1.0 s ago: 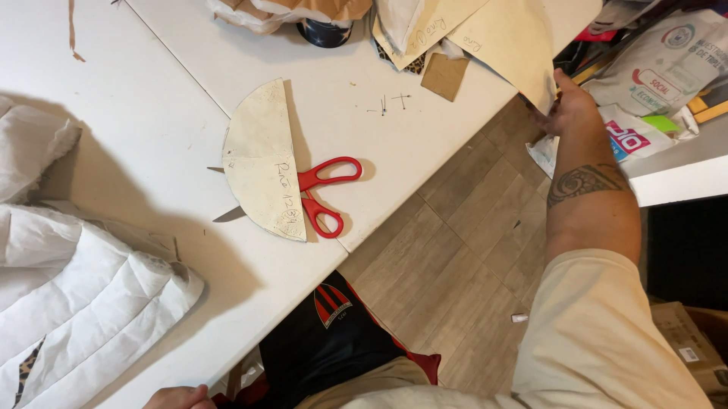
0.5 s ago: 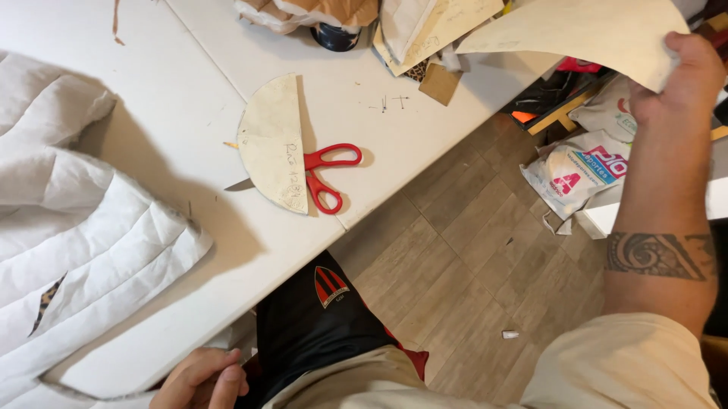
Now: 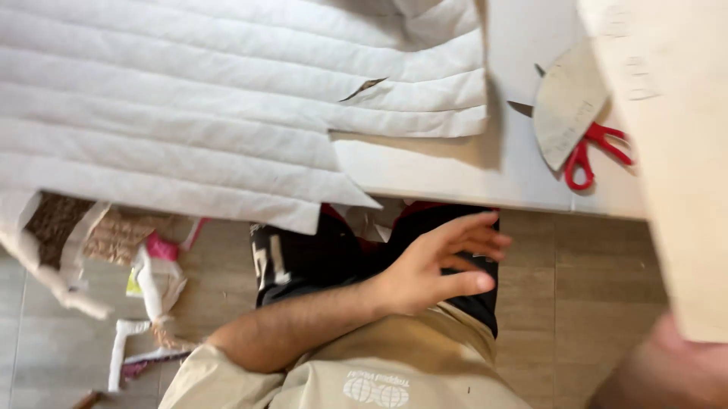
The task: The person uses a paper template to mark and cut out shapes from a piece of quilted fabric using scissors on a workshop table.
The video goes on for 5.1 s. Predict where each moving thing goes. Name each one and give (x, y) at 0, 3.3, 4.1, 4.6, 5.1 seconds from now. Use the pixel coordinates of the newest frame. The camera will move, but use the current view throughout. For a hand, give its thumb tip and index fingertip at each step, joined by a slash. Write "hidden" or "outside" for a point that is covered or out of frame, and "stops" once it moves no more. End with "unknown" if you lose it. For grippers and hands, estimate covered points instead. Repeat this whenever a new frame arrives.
large angular paper template: (677, 159) (429, 245) (234, 126) (248, 129) (237, 127)
white quilted fabric: (227, 102) hidden (141, 65) (141, 65) (62, 149)
right hand: (674, 195)/(708, 166) (507, 231)/(501, 206) (301, 115)/(299, 111) (348, 135)/(345, 134) (332, 198)/(331, 189)

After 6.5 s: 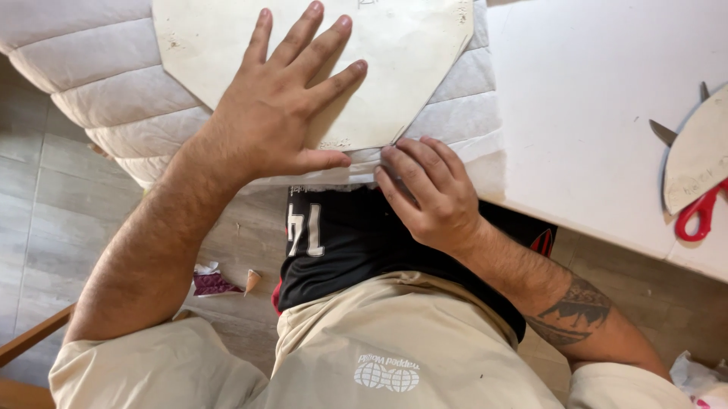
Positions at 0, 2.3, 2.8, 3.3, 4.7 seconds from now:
large angular paper template: (318, 62) (318, 62) (318, 62) (318, 62) (345, 64)
white quilted fabric: (119, 85) (123, 66) (123, 66) (123, 66) (156, 125)
left hand: (351, 165)/(364, 64) (376, 165)/(384, 67) (378, 170)/(385, 72) (376, 166)/(378, 67) (267, 163)/(234, 165)

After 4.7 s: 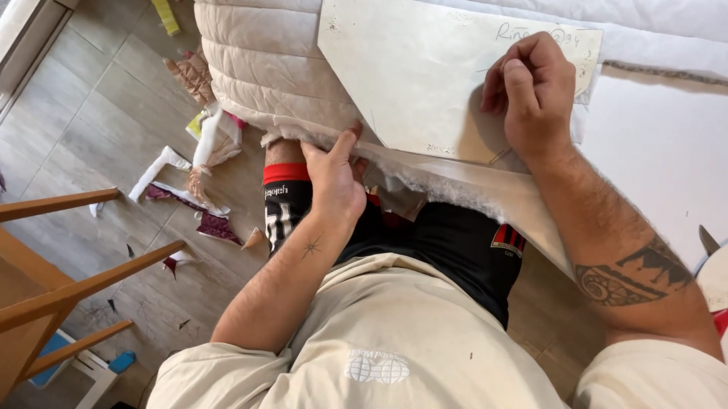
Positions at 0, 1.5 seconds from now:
white quilted fabric: (279, 62) (271, 48)
left hand: (353, 132)/(318, 124) (328, 102)/(311, 92)
right hand: (512, 68)/(506, 76) outside

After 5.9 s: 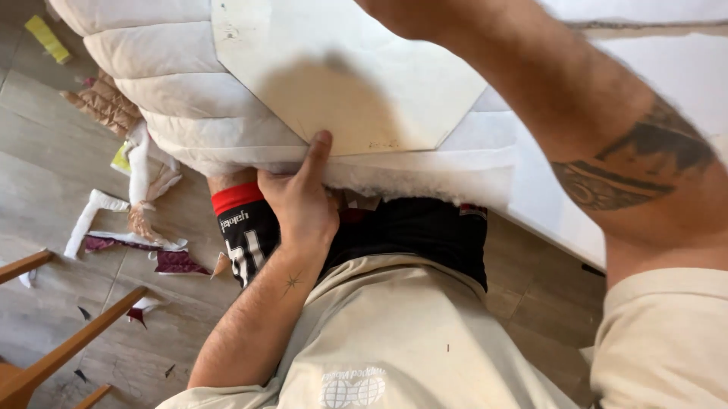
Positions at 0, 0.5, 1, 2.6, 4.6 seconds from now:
large angular paper template: (347, 62) (355, 68) (362, 76) (465, 100) (373, 80)
white quilted fabric: (182, 80) (186, 93) (194, 98) (476, 140) (199, 66)
left hand: (335, 128)/(294, 124) (308, 162)/(304, 147) (357, 168)/(342, 148) (389, 169)/(399, 153) (371, 149)/(339, 128)

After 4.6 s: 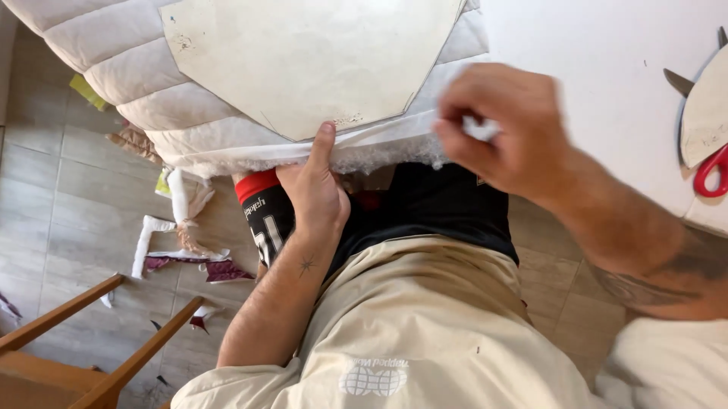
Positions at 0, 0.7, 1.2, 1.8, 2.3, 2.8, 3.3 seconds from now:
large angular paper template: (318, 55) (316, 63) (315, 68) (315, 68) (315, 67) (315, 70) (312, 75)
white quilted fabric: (142, 74) (175, 106) (178, 102) (178, 104) (178, 104) (179, 107) (183, 109)
thin sewing pin: hidden (365, 99) (382, 93) (381, 102) (377, 103) (373, 101) (364, 101)
left hand: (329, 124)/(301, 110) (349, 121)/(305, 107) (360, 129)/(307, 112) (364, 131)/(326, 116) (359, 126)/(321, 110) (359, 119)/(332, 105) (358, 119)/(330, 104)
right hand: (445, 115)/(456, 126) (377, 88)/(384, 95) (394, 80)/(401, 86) (392, 89)/(401, 98) (389, 91)/(399, 102) (380, 89)/(391, 97) (365, 92)/(378, 100)

